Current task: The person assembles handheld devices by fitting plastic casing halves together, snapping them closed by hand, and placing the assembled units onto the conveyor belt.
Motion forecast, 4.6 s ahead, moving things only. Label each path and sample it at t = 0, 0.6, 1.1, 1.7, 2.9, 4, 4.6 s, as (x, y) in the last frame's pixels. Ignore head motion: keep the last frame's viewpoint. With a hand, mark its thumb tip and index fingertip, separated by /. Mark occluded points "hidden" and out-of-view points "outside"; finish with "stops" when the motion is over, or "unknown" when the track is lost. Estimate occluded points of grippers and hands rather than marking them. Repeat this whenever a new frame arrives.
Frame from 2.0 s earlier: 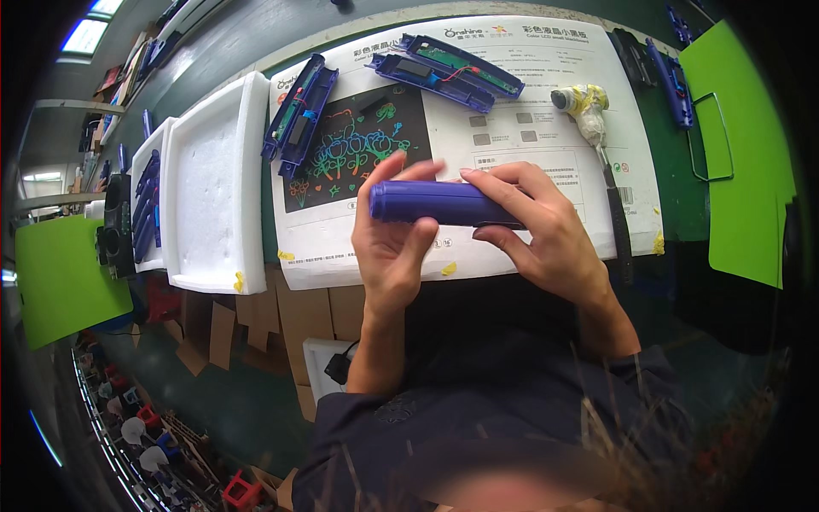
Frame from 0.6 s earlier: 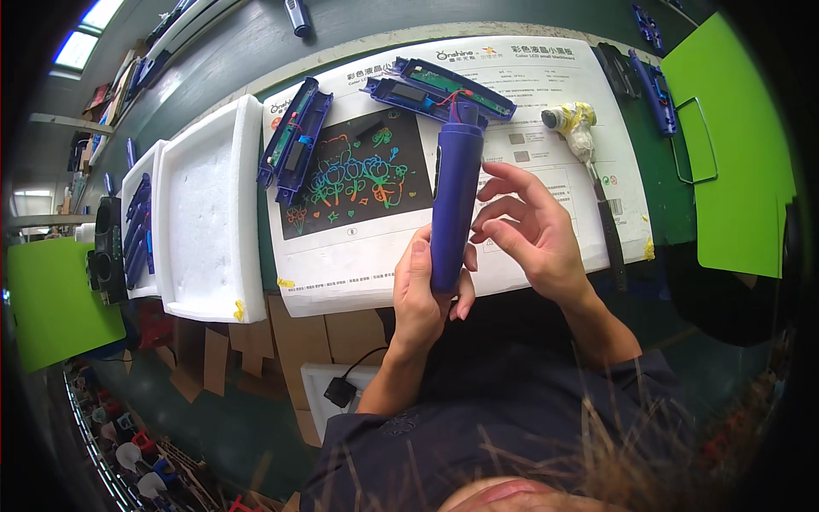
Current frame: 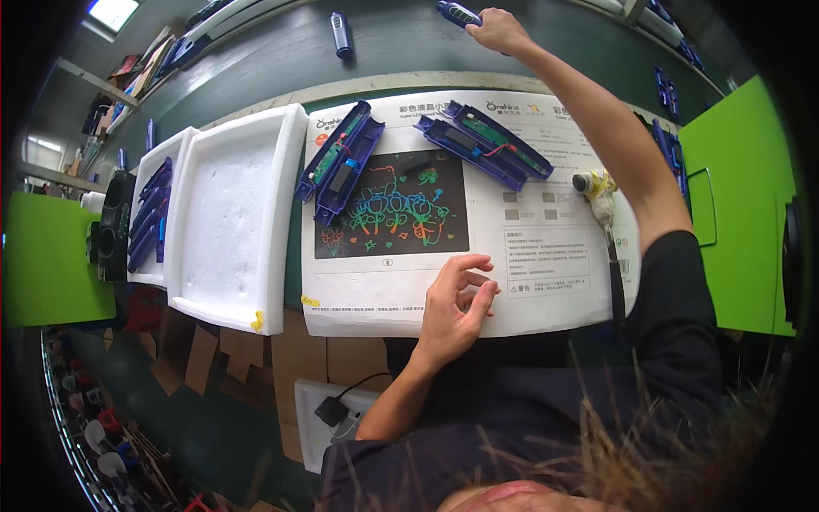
blue handheld device casing: (486, 143) (479, 163) (479, 250) (508, 265) (513, 292) (514, 296) (526, 276)
left hand: (492, 286)/(486, 260) (470, 253)/(459, 223) (479, 259)/(470, 235) (513, 304)/(483, 240) (499, 314)/(477, 258) (496, 317)/(465, 270) (452, 310)/(433, 263)
right hand: (464, 34)/(481, 27) (496, 188)/(499, 156) (503, 291)/(506, 242) (533, 305)/(532, 261) (520, 289)/(529, 262) (519, 288)/(520, 255) (583, 267)/(558, 217)

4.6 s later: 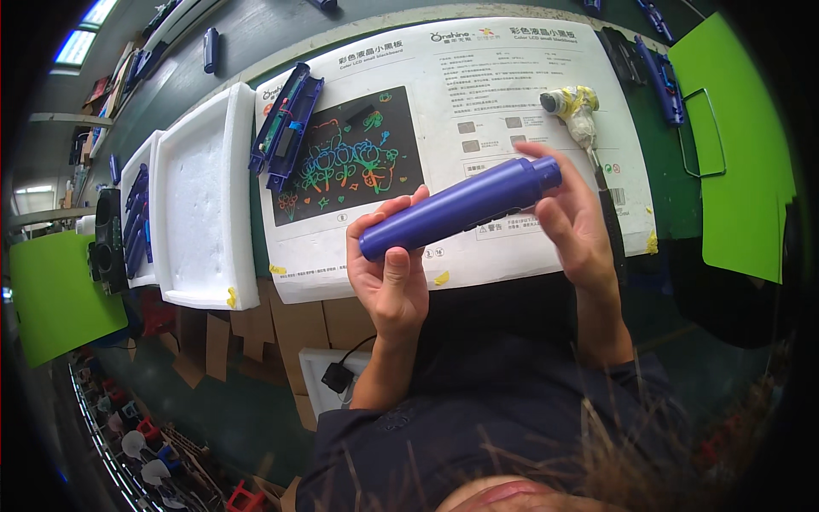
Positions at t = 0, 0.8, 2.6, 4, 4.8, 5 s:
blue handheld device casing: (458, 209) (460, 180) hidden hidden hidden hidden
blue handheld device casing: (285, 125) (285, 125) (425, 193) (443, 189) (436, 256) (445, 276)
left hand: (398, 258)/(381, 208) (429, 227)/(472, 215) (410, 196)/(380, 163) (462, 239)/(443, 187) (471, 292)/(425, 228) (487, 304)/(434, 248)
right hand: (554, 196)/(525, 142) (461, 223)/(478, 152) (490, 235)/(477, 200) (472, 246)/(492, 199) (487, 227)/(498, 221) (474, 198)/(490, 217)

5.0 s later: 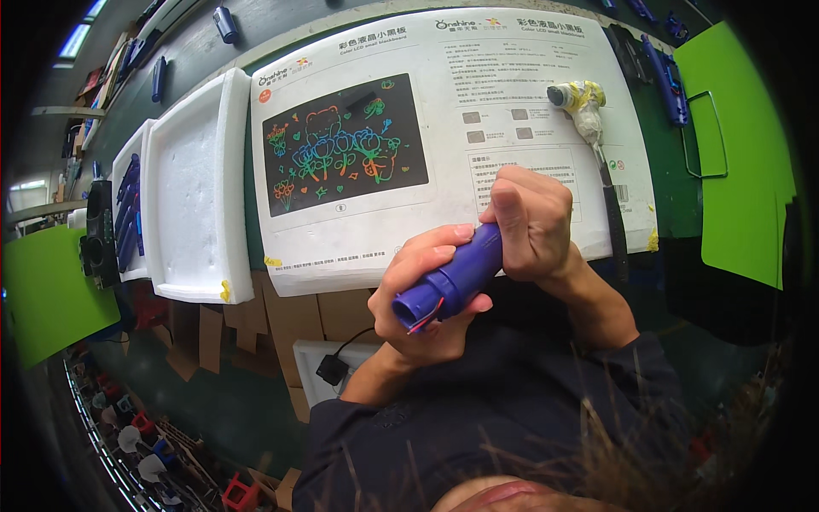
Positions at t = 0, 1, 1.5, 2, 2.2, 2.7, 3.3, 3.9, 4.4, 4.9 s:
blue handheld device casing: (454, 275) (478, 246) (456, 197) (486, 188) (467, 195) (374, 43) (309, 26) (250, 19) stops
blue handheld device casing: hidden hidden hidden outside outside outside outside (341, 2) (457, 142) (478, 169)
left hand: (494, 303)/(441, 245) (471, 279)/(426, 223) (448, 264)/(392, 247) (443, 245)/(425, 198) (413, 239)/(445, 205) (303, 341)/(340, 327) (133, 374)/(160, 401) (304, 141)/(335, 113) (460, 169)/(440, 135) (467, 210)/(458, 151)
right hand: (483, 193)/(497, 212) (507, 196)/(521, 199) (608, 154)/(576, 95) (507, 181)/(507, 117) (485, 202)/(495, 124) (369, 42)/(380, 11) outside (375, 18)/(374, 2) (498, 213)/(501, 145) (488, 239)/(508, 163)

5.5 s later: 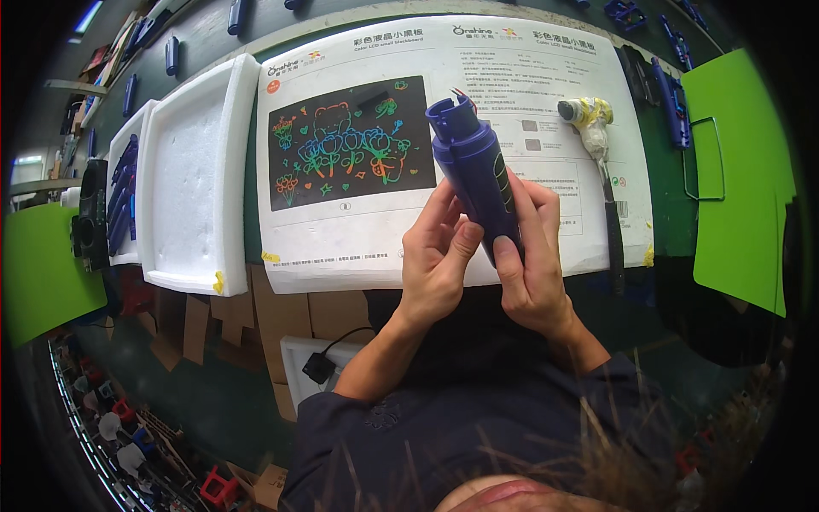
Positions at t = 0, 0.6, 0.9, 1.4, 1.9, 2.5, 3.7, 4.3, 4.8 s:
blue handheld device casing: (476, 177) (475, 189) (471, 192) (464, 192) (464, 238) (475, 190) (504, 207) (459, 178) (287, 10)
left hand: (480, 224)/(463, 165) (477, 223)/(469, 172) (479, 225)/(463, 173) (463, 228)/(457, 173) (475, 286)/(454, 204) (462, 248)/(421, 187) (481, 256)/(445, 220) (422, 216)/(443, 195) (365, 198)/(350, 171)
right hand: (500, 242)/(509, 171) (492, 247)/(504, 173) (494, 243)/(504, 184) (487, 248)/(494, 189) (513, 219)/(516, 187) (559, 178)/(570, 132) (565, 171)/(566, 152) (457, 217)/(488, 134) (280, 25)/(306, 12)

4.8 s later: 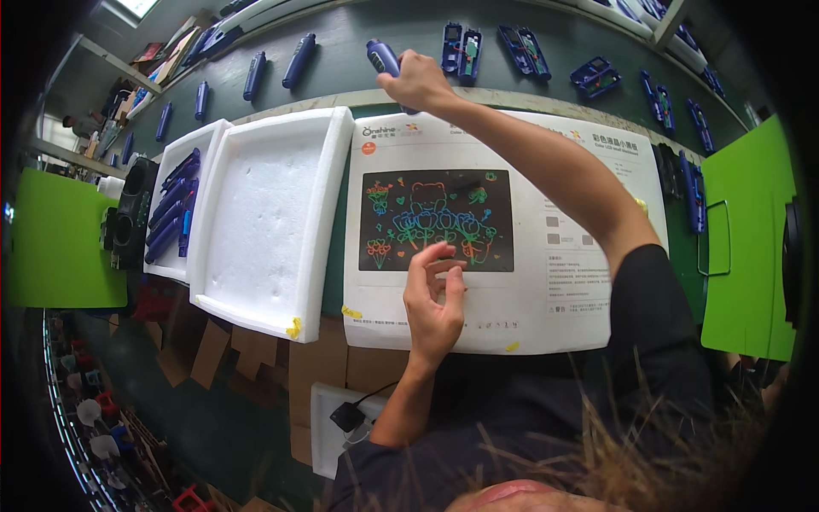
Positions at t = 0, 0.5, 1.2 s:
blue handheld device casing: (389, 69) (374, 49) (374, 49)
blue handheld device casing: (461, 52) (448, 48) (511, 246)
left hand: (456, 271)/(445, 245) (461, 275)/(458, 260) (507, 263)/(508, 234)
right hand: (381, 83)/(402, 75) (442, 56)/(490, 40) (548, 293)/(545, 261)

